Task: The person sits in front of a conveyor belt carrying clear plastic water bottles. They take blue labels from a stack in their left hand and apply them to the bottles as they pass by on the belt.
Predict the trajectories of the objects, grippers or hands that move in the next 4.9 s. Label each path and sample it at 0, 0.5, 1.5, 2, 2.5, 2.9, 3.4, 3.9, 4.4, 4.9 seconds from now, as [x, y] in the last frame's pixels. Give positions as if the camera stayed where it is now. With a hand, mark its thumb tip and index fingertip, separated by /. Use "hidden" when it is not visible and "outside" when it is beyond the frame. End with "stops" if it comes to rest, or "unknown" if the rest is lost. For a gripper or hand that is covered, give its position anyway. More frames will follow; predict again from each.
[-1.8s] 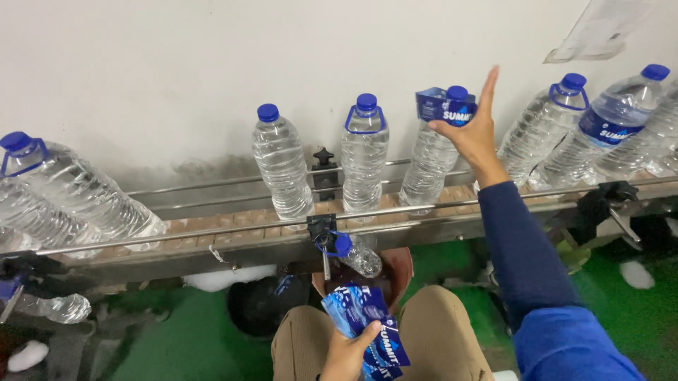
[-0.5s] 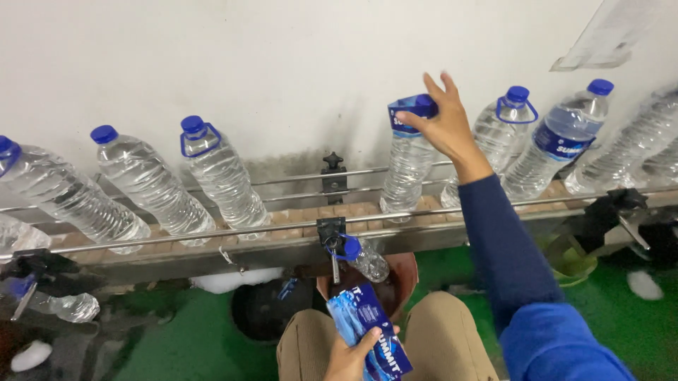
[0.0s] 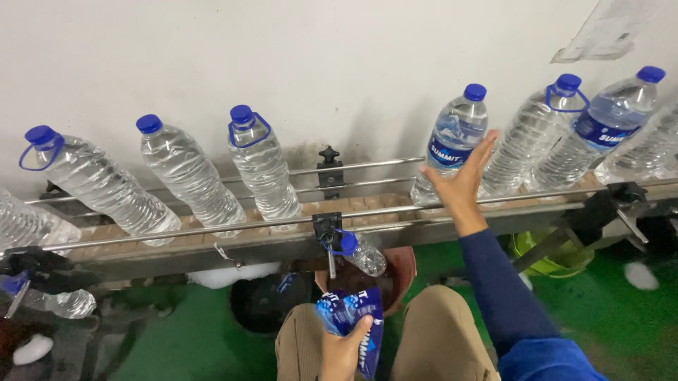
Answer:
stack of blue labels: [353, 323] [323, 332] [351, 337] [309, 324] [355, 333] [371, 329] [369, 330] [356, 320] [368, 330] [374, 338]
blue Summit sleeve label: [450, 151] [585, 143] [585, 143] [585, 143] [585, 143] [585, 143] hidden hidden hidden hidden
blue Summit sleeve label: hidden [341, 304] [401, 156] [569, 143] stops
blue Summit sleeve label: hidden hidden hidden [345, 333] [445, 171] [481, 115] [520, 131] [612, 151] stops
blue Summit sleeve label: hidden hidden hidden hidden hidden hidden hidden hidden [425, 178] [457, 116]
left hand: [368, 314]/[350, 300] [326, 318]/[337, 317] [365, 329]/[352, 313] [344, 311]/[332, 310] [352, 321]/[371, 309] [382, 332]/[386, 324] [383, 328]/[366, 306] [372, 317]/[348, 302] [370, 321]/[385, 308] [389, 334]/[371, 314]
right hand: [414, 170]/[493, 137] [363, 290]/[363, 294] [388, 165]/[446, 114] [361, 328]/[347, 315] [435, 163]/[436, 160] [462, 110]/[498, 70] [483, 135]/[578, 105] [466, 189]/[526, 155] [415, 168]/[418, 171] [432, 128]/[490, 72]

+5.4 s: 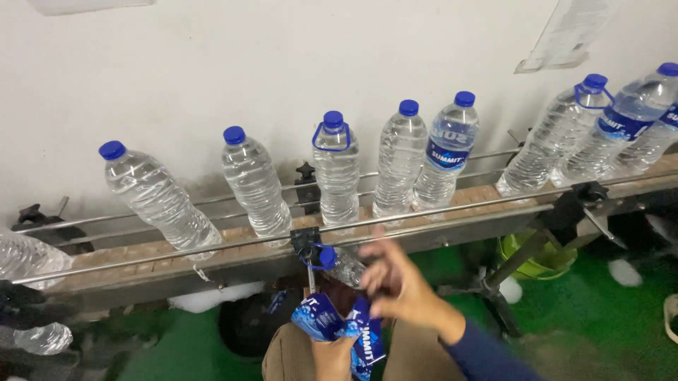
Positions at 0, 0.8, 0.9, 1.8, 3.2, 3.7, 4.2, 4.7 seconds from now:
stack of blue labels: [341, 326] [389, 337] [386, 336] [317, 321] [350, 337] [318, 337] [337, 352] [334, 340]
blue Summit sleeve label: hidden [473, 103] [486, 110] [549, 130] [549, 130] hidden hidden hidden
blue Summit sleeve label: hidden hidden hidden [380, 299] [555, 125] stops
blue Summit sleeve label: hidden hidden hidden hidden hidden [325, 303] [350, 128] [397, 155]
left hand: [359, 314]/[337, 296] [397, 334]/[404, 324] [395, 334]/[388, 318] [349, 314]/[324, 300] [375, 329]/[340, 301] [328, 323]/[331, 315] [345, 345]/[355, 334] [351, 337]/[336, 323]
right hand: [370, 291]/[390, 225] [455, 104]/[479, 68] [468, 101]/[504, 63] [376, 318]/[378, 314] [453, 187]/[514, 151] [361, 269]/[361, 270] [348, 127]/[359, 95] [384, 160]/[448, 116]

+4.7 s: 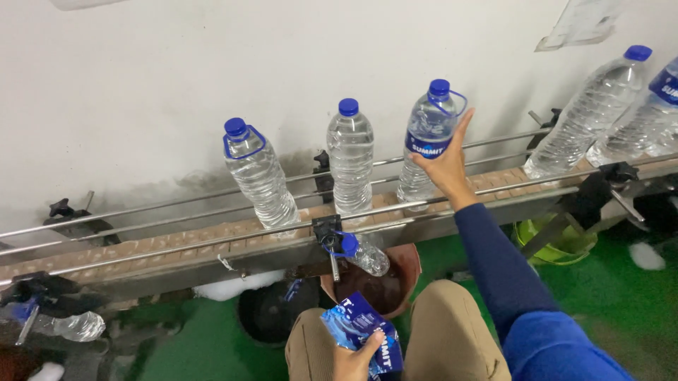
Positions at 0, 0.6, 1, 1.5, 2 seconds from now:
stack of blue labels: [362, 330] [328, 308] [372, 320] [393, 324] [396, 326]
blue Summit sleeve label: [428, 145] [628, 112] stops
blue Summit sleeve label: hidden [366, 321] [428, 223] [496, 96] [530, 133]
left hand: [380, 327]/[363, 314] [363, 304]/[340, 289] [373, 306]/[383, 297] [407, 325]/[408, 315] [414, 321]/[386, 301]
right hand: [411, 151]/[478, 105] [397, 344]/[384, 335] [422, 220]/[415, 215] [483, 91]/[508, 53] [501, 138]/[587, 108]

